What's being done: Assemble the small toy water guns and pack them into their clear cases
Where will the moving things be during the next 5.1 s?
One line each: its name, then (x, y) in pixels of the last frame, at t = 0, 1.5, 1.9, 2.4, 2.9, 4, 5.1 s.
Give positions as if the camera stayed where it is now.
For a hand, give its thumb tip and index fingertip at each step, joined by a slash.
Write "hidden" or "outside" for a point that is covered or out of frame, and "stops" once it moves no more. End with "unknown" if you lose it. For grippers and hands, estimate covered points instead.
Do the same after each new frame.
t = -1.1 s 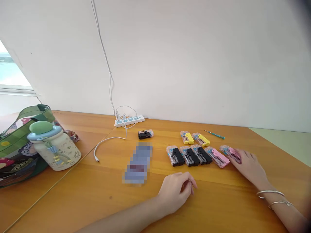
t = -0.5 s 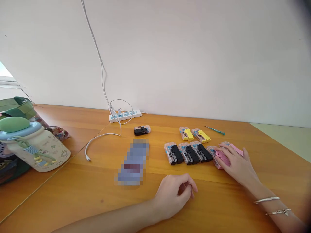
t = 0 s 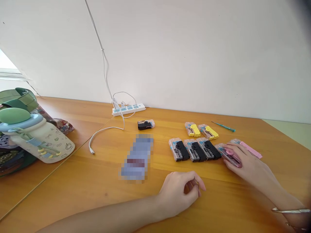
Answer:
clear water gun body with pink tip: (227, 155) (188, 187) (193, 193) (194, 188) (202, 184) (208, 225) (201, 212)
pink water gun grip: (232, 155) (205, 175) (207, 179) (204, 173) (211, 169) (212, 170) (195, 165)
left hand: (194, 187)/(204, 193) (187, 168)/(193, 166) (196, 178)/(196, 169) (196, 174)/(194, 161) (204, 181)/(201, 163) (214, 220)/(212, 196) (198, 175)/(199, 182)
right hand: (228, 157)/(223, 147) (211, 178)/(203, 166) (209, 180)/(202, 169) (210, 174)/(202, 163) (214, 169)/(209, 164) (213, 170)/(212, 164) (212, 174)/(202, 169)

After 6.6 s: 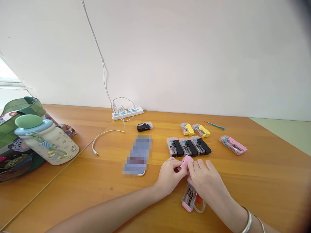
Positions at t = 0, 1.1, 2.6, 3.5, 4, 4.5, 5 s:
pink water gun grip: (187, 163) (190, 160) (188, 161) (191, 164) (188, 165) (187, 171) (187, 174)
left hand: (186, 165)/(182, 178) (190, 164)/(189, 176) (187, 167)/(182, 174) (187, 164)/(194, 161) (188, 162)/(194, 162) (187, 166)/(187, 174) (186, 167)/(183, 177)
right hand: (193, 168)/(193, 173) (200, 164)/(195, 164) (191, 164)/(195, 172) (195, 166)/(193, 165) (198, 164)/(194, 163) (195, 169)/(194, 168) (196, 170)/(193, 170)

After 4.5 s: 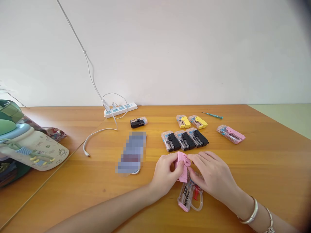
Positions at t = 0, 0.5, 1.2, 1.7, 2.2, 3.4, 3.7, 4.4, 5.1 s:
clear water gun body with pink tip: (190, 193) (190, 193) (190, 193) (190, 193) (190, 193) (190, 193) (190, 193) (196, 183) (179, 165)
pink water gun grip: (183, 166) (183, 169) (183, 167) (182, 163) (183, 166) (184, 166) (191, 154) (202, 148) (202, 154)
left hand: (182, 160)/(183, 169) (182, 162)/(178, 172) (182, 159)/(180, 170) (183, 157)/(183, 166) (186, 161)/(185, 169) (186, 162)/(186, 167) (186, 165)/(189, 155) (198, 187)/(201, 165) (181, 158)/(180, 150)
right hand: (191, 163)/(189, 163) (191, 164)/(189, 164) (194, 157)/(190, 161) (192, 161)/(186, 160) (190, 160)/(190, 163) (188, 159)/(189, 164) (198, 148)/(197, 152) (201, 143)/(197, 139) (198, 145)/(194, 144)

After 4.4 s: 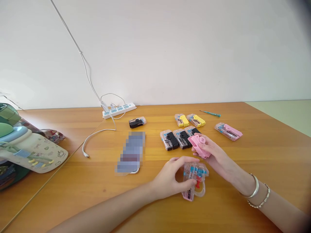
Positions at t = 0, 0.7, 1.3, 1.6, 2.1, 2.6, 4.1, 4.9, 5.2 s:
clear water gun body with pink tip: (194, 179) (177, 163) (178, 162) (177, 164) (178, 163) (179, 163) (180, 168) (183, 159) (186, 158)
pink water gun grip: (200, 146) (199, 152) (195, 151) (194, 159) (193, 160) (193, 161) (192, 165) (193, 159) (195, 155)
left hand: (197, 184)/(199, 162) (179, 156)/(178, 149) (180, 156)/(178, 149) (180, 157)/(178, 149) (180, 158)/(177, 149) (180, 157)/(177, 150) (182, 159)/(182, 154) (181, 158)/(181, 149) (185, 164)/(183, 154)
right hand: (199, 141)/(195, 137) (195, 143)/(192, 142) (187, 155)/(185, 146) (189, 165)/(185, 153) (189, 166)/(185, 154) (190, 171)/(182, 157) (191, 174)/(184, 164) (185, 166)/(185, 144) (191, 161)/(187, 140)

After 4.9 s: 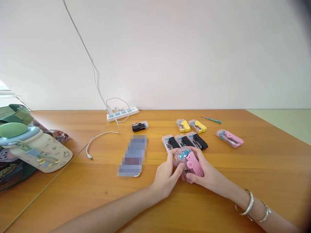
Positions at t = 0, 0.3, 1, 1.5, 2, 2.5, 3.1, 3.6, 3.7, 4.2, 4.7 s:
clear water gun body with pink tip: (185, 162) (188, 162) (212, 138) (213, 140) stops
pink water gun grip: (194, 164) (196, 160) (216, 136) (217, 138) stops
clear water gun body with black tip: (194, 140) (194, 140) (194, 140) (194, 140) (199, 154) (200, 159) (179, 170) (182, 172) (182, 172) (184, 178) (184, 178)
black water gun grip: (200, 141) (200, 141) (200, 141) (200, 141) (206, 154) (208, 160) (189, 172) (192, 172) (194, 171) (195, 164) (191, 165)
left hand: (183, 163)/(182, 154) (186, 169)/(185, 159) (184, 175)/(195, 182) (185, 179)/(194, 187) (188, 183)/(194, 189) (192, 191)/(197, 190) (185, 166)/(180, 151) (184, 163)/(182, 153) (184, 162)/(183, 153) (187, 170)/(186, 159) (186, 167)/(186, 159)
right hand: (186, 171)/(187, 149) (192, 167)/(188, 145) (213, 142)/(213, 130) (209, 148)/(198, 138) (202, 150)/(196, 142) (205, 172)/(197, 149) (181, 179)/(181, 156) (189, 186)/(181, 154) (192, 181)/(181, 153) (206, 167)/(186, 158) (200, 166)/(183, 158)

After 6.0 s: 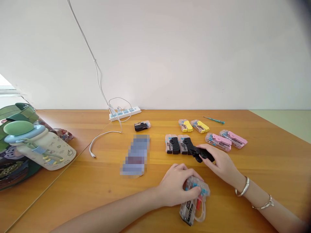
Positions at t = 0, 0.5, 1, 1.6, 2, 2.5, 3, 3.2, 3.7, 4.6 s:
black water gun grip: (203, 155) (197, 163) (191, 160) (188, 156) (186, 153) (183, 151) (176, 150) (177, 151) (187, 155) (189, 157)
left hand: (200, 189)/(204, 182) (189, 166)/(187, 161) (187, 163)/(189, 167) (188, 163)/(193, 164) (186, 161)/(191, 162) (181, 157)/(187, 165) (177, 154)/(181, 165) (178, 154)/(184, 162) (185, 159)/(191, 162) (189, 164)/(191, 166)
right hand: (204, 155)/(197, 149) (198, 164)/(200, 161) (199, 160)/(199, 167) (193, 162)/(193, 159) (193, 160)/(191, 157) (189, 160)/(186, 156) (187, 153)/(186, 159) (187, 152)/(186, 158) (198, 156)/(191, 156) (197, 162)/(189, 160)

